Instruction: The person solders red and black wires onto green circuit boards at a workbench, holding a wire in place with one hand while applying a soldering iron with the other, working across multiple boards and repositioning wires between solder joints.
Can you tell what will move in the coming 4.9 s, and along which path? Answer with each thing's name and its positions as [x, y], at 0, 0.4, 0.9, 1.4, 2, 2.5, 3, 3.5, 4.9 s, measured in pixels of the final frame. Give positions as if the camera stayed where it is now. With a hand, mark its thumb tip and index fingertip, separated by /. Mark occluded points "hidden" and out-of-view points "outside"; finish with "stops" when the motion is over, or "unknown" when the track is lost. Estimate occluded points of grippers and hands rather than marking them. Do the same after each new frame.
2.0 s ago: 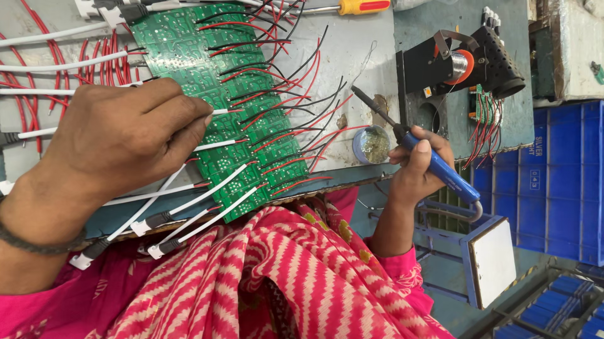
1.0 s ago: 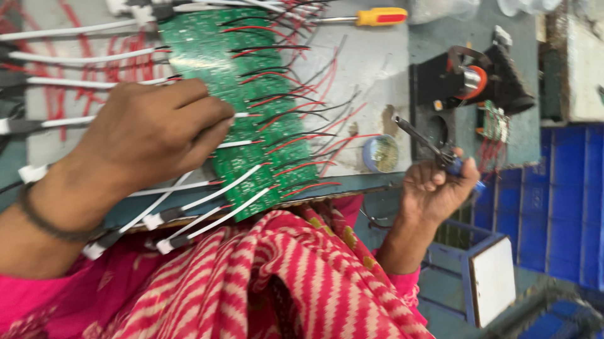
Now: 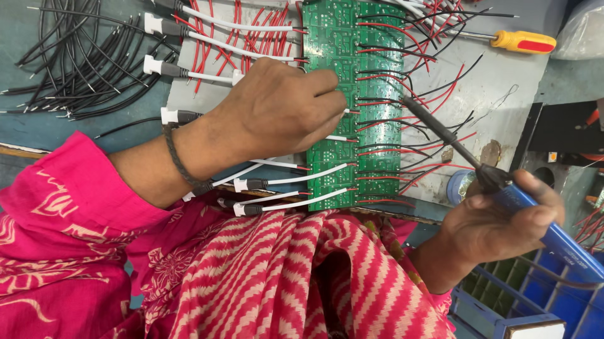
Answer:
blue-handled soldering iron: [498, 184] [483, 180] [469, 170] [464, 172] [471, 175] [475, 176] [568, 221] [530, 204] [563, 212]
white cable with connector: [187, 117] [188, 117] [189, 118] [190, 118] [191, 117] [190, 117] [200, 99] [210, 79] [211, 79]
left hand: [338, 111]/[320, 110] [335, 115]/[318, 112] [336, 116]/[318, 113] [333, 119]/[320, 113] [332, 120]/[319, 113] [337, 119]/[323, 110] [332, 119]/[323, 112] [323, 116]/[317, 108] [335, 115]/[320, 104]
right hand: [554, 218]/[531, 189] [526, 195]/[517, 181] [505, 175]/[503, 168] [496, 176]/[497, 167] [507, 180]/[500, 174] [512, 183]/[506, 174] outside/[599, 222] [560, 207]/[547, 200] [601, 224]/[579, 217]

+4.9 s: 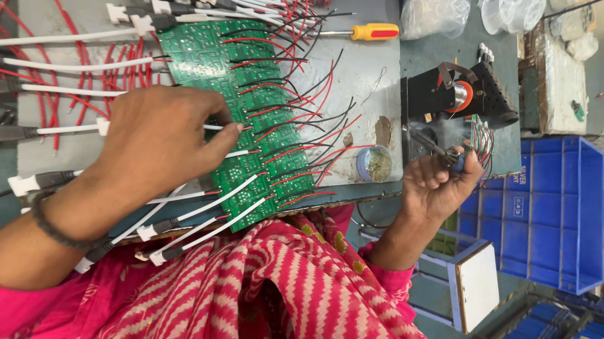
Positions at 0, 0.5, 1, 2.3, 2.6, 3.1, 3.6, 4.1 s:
blue-handled soldering iron: [449, 158] [415, 144] [381, 144] [370, 158] [386, 153] [371, 155] [457, 154] [432, 153]
white cable with connector: [80, 129] [53, 173] hidden [85, 173] [84, 172] [85, 172] [70, 178] [88, 134]
left hand: [236, 131]/[218, 124] [235, 123]/[229, 118] [247, 122]/[235, 114] [240, 126]/[228, 121] [240, 125]/[232, 120] [239, 127]/[233, 120] [243, 132]/[230, 125] [236, 137]/[217, 129]
right hand: [475, 158]/[459, 158] [454, 143]/[437, 148] [410, 142]/[397, 139] [393, 156]/[394, 150] [412, 151]/[403, 148] [395, 151]/[387, 149] [487, 158]/[473, 150] [449, 147]/[442, 148]

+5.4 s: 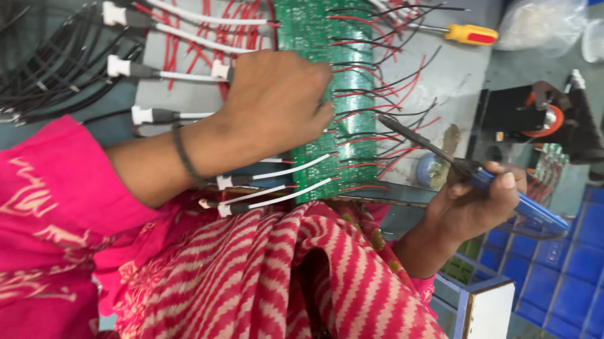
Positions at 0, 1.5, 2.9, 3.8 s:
blue-handled soldering iron: [474, 173] [444, 159] [446, 162] [439, 158]
white cable with connector: [196, 116] [198, 117] [165, 117] [145, 115]
left hand: [324, 102]/[305, 95] [324, 106]/[308, 93] [320, 113]/[314, 106] [320, 112]/[318, 103]
right hand: [515, 183]/[491, 177] [475, 159]/[469, 158] [478, 165]/[465, 164] [466, 159]/[451, 155]

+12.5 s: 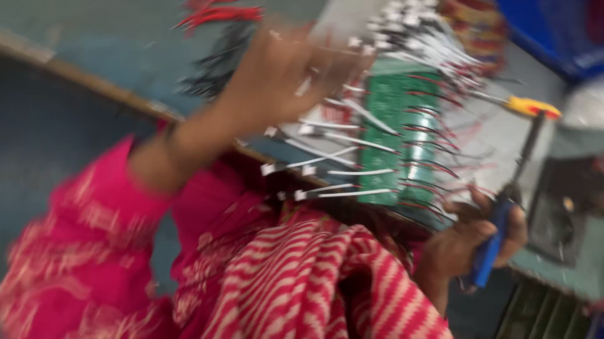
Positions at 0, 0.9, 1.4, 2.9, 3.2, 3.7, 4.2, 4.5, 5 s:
blue-handled soldering iron: [507, 202] [510, 217] [545, 255] [533, 282] [525, 280] [533, 276] [511, 272] [504, 273] [541, 280]
white cable with connector: [307, 85] [398, 210] [457, 207] [458, 218] [443, 143] [487, 226] [489, 227] [480, 224] [488, 242]
left hand: [393, 62]/[441, 26] [361, 227]/[379, 213] [429, 206]/[444, 203] [448, 217]/[446, 214] [470, 193]/[469, 193] [478, 225]/[479, 218] [481, 228]/[483, 224] [481, 228]/[484, 221] [476, 241]/[484, 237]
right hand: [491, 228]/[520, 211] [430, 219]/[508, 227] [458, 236]/[552, 267] [478, 264]/[521, 286] [481, 276]/[512, 289] [471, 259]/[528, 286] [451, 257]/[505, 282] [446, 259]/[502, 286] [467, 263]/[534, 294]

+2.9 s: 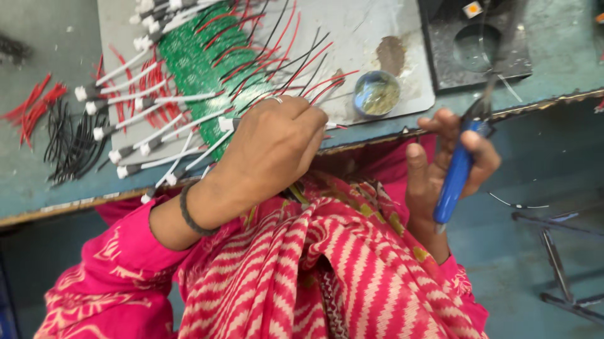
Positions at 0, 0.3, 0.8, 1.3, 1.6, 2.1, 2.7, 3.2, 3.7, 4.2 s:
blue-handled soldering iron: [474, 127] [472, 129] [463, 122] [436, 135] [427, 141] [473, 121] [483, 116] [494, 121] [498, 123] [499, 122]
white cable with connector: [328, 125] [254, 70] [368, 109] [362, 112] [360, 112] [373, 127] [374, 123] [290, 33] [312, 23] [312, 26]
left hand: [318, 131]/[313, 130] [334, 89]/[332, 90] [357, 116]/[352, 109] [354, 119]/[352, 113] [354, 118]/[352, 110] [362, 134]/[362, 125] [366, 128]/[362, 120] [354, 80]/[350, 76] [360, 78]/[350, 77] [359, 80]/[351, 79]
right hand: [410, 147]/[464, 140] [424, 157]/[462, 148] [398, 148]/[454, 139] [377, 159]/[424, 153] [371, 165]/[421, 160] [396, 155]/[465, 143] [405, 160]/[475, 143] [415, 154]/[487, 145] stops

